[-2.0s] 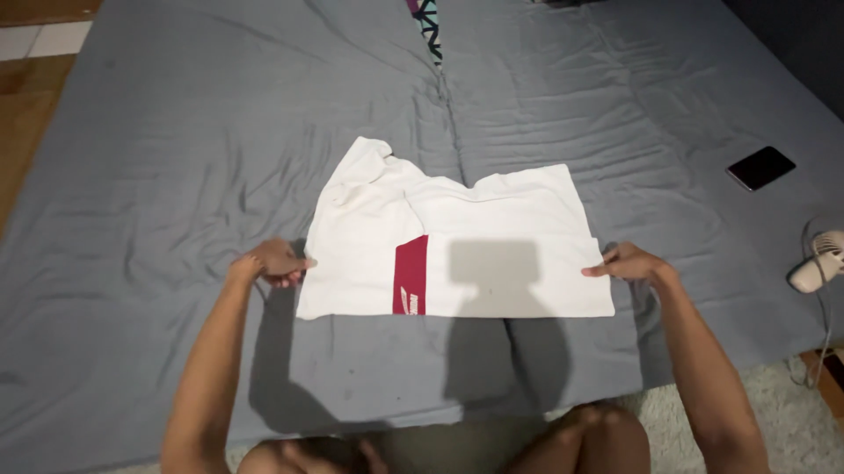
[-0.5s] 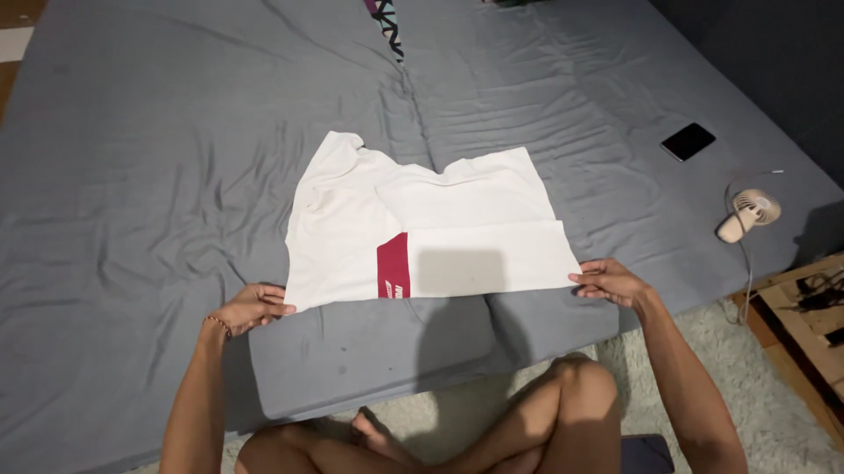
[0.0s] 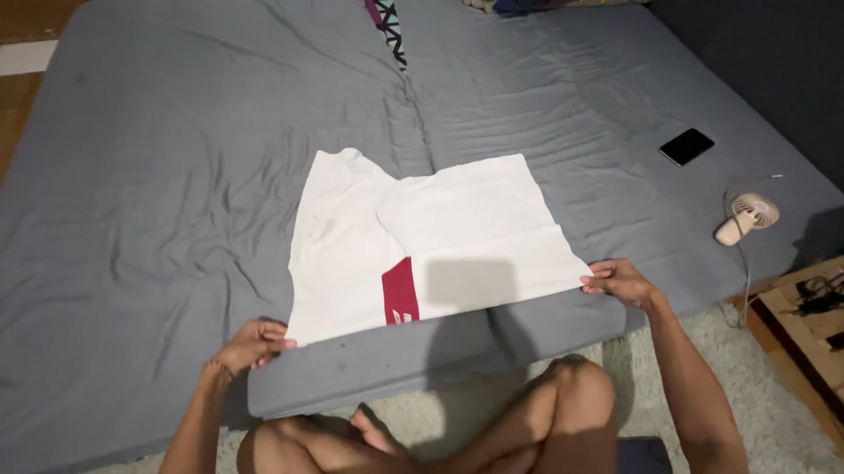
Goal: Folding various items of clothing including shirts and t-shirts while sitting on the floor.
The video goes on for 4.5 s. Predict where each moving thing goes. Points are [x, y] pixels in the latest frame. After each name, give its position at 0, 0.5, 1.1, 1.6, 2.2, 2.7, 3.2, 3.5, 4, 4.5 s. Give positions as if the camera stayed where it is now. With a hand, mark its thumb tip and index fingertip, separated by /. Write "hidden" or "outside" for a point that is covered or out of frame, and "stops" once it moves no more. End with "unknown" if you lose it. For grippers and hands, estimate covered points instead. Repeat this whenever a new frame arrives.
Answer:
white t-shirt with red stripe: [425, 250] [428, 267] [424, 275] [422, 271] [424, 278] [435, 283] [428, 283] stops
left hand: [294, 346]/[289, 342] [297, 368]/[293, 363] [300, 264]/[291, 261] [304, 266]/[297, 249] [330, 345]/[300, 329] [326, 361]/[323, 315] [331, 370]/[303, 317] [351, 325]/[334, 296] [356, 332]/[324, 297] [357, 336]/[322, 298]
right hand: [584, 279]/[583, 274] [597, 300]/[595, 294] [440, 250]/[443, 247] [376, 258]/[381, 248] [401, 318]/[408, 309] [394, 339]/[394, 308] [395, 334]/[413, 288] [352, 325]/[363, 292] [405, 326]/[414, 284] [554, 290]/[567, 255]

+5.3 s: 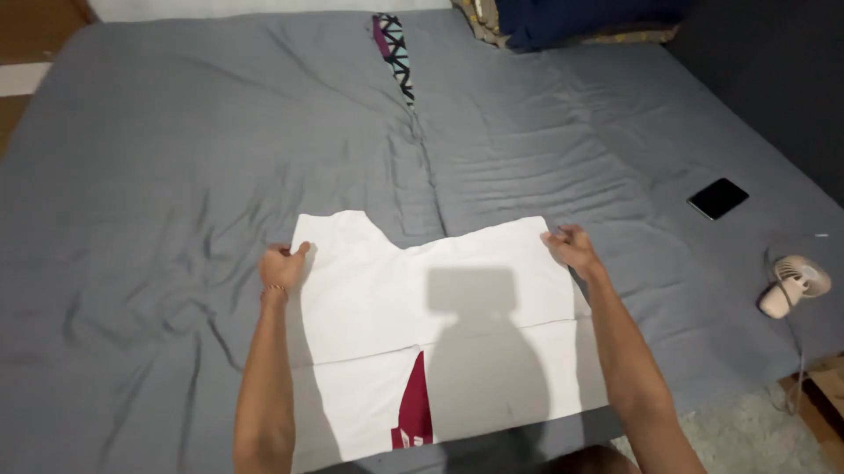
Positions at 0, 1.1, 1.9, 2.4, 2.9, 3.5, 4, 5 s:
white t-shirt with red stripe: [442, 336] [451, 397] [459, 387] [461, 385] [449, 377] [456, 386] stops
left hand: [306, 245]/[287, 250] outside/[290, 465] [313, 371]/[310, 351] [308, 378]/[304, 335] [298, 389]/[302, 342] [291, 383]/[291, 345] [357, 371]/[326, 338] outside/[336, 436]
right hand: [546, 235]/[558, 228] [633, 364]/[619, 348] [597, 333]/[589, 319] [614, 347]/[596, 312] [612, 359]/[586, 303] [590, 356]/[585, 301] [384, 376]/[398, 329] [509, 393]/[516, 364]

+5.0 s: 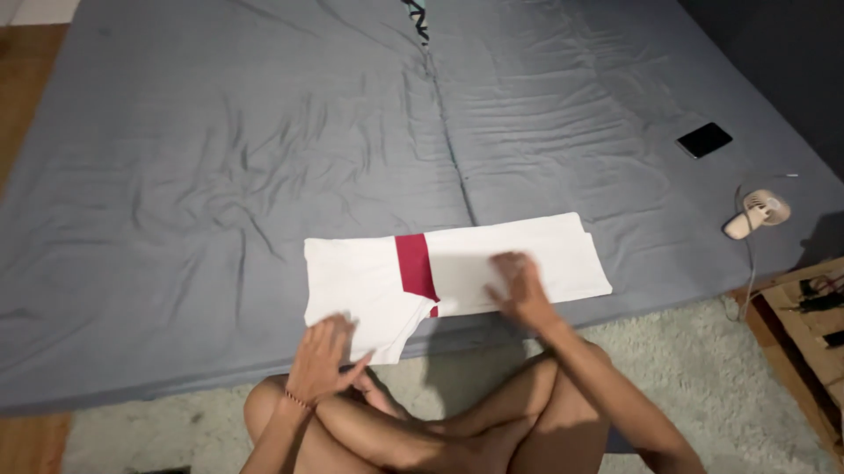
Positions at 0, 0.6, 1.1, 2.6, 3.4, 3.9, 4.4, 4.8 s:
white t-shirt with red stripe: [448, 274] [459, 273] [458, 268] [444, 273] [453, 269] [409, 274] [391, 278] [395, 288]
left hand: [364, 352]/[344, 315] [331, 320]/[333, 312] [347, 287]/[342, 256] [432, 258]/[395, 230] [513, 276]/[480, 242] [401, 264]/[399, 242] [334, 273]/[328, 266] [338, 255]/[312, 242]
right hand: [489, 287]/[495, 262] [405, 305]/[404, 302] [413, 284]/[401, 258] [572, 237]/[600, 237] [573, 240]/[580, 219] [441, 257]/[430, 213] [486, 259]/[481, 228] [454, 234]/[446, 236]

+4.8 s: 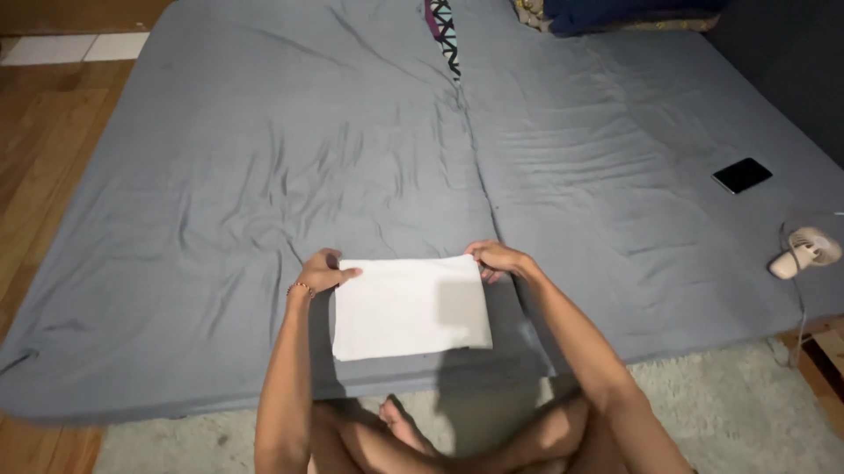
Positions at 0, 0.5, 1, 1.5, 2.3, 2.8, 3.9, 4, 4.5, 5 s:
white t-shirt with red stripe: [410, 307] [408, 295] [413, 284] [413, 290] [413, 290] [413, 290] [413, 290] [413, 290] [399, 292] [388, 301]
left hand: [356, 269]/[332, 255] [350, 272]/[347, 261] [350, 329]/[362, 315] [387, 300]/[376, 279] [415, 302]/[368, 261] [420, 324]/[377, 264] [393, 295]/[357, 257] [350, 276]/[322, 268] [336, 276]/[329, 296] [312, 294]/[308, 309]
right hand: [474, 257]/[465, 258] [475, 248]/[482, 249] [504, 311]/[497, 300] [470, 273]/[470, 261] [409, 286]/[438, 246] [408, 296]/[433, 249] [462, 259]/[474, 242] [488, 245]/[481, 243] [455, 257]/[464, 272] [446, 257]/[450, 264]

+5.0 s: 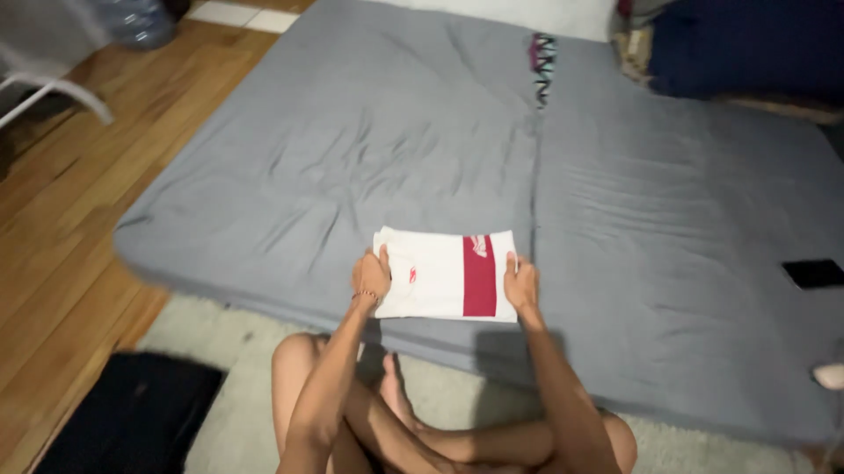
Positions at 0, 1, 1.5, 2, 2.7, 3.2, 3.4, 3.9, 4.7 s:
white t-shirt with red stripe: [444, 275] outside outside outside outside outside outside outside outside
folded black button shirt: [132, 419] [132, 419] [132, 419] [132, 419] [152, 439] [196, 385] [222, 374] [227, 365] [227, 365]
left hand: [383, 248]/[374, 260] outside outside outside [154, 457]/[94, 453] [188, 411]/[134, 400] [166, 447]/[104, 439] outside outside
right hand: [508, 253]/[509, 262] outside outside [190, 337]/[215, 350] [156, 372]/[179, 363] [188, 331]/[205, 321] [200, 327]/[219, 315] outside outside

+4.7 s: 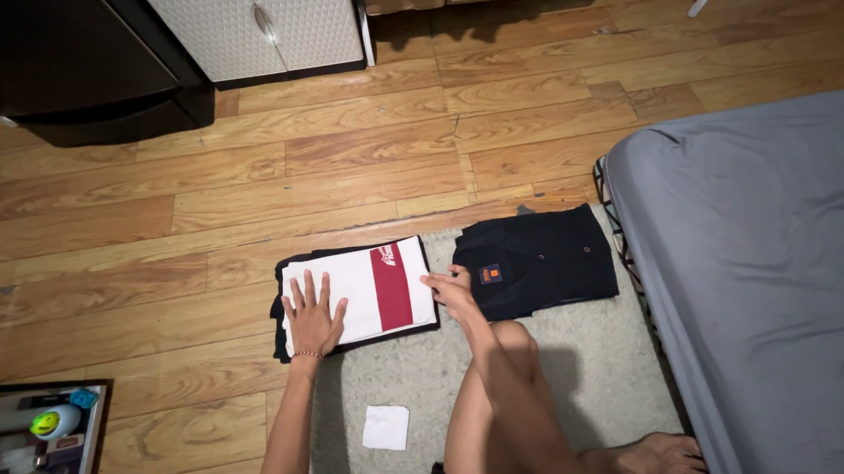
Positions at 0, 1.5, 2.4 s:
left hand: [346, 300]/[325, 273] [454, 277]/[424, 244] outside
right hand: [423, 278]/[447, 265] [549, 282]/[511, 254] outside

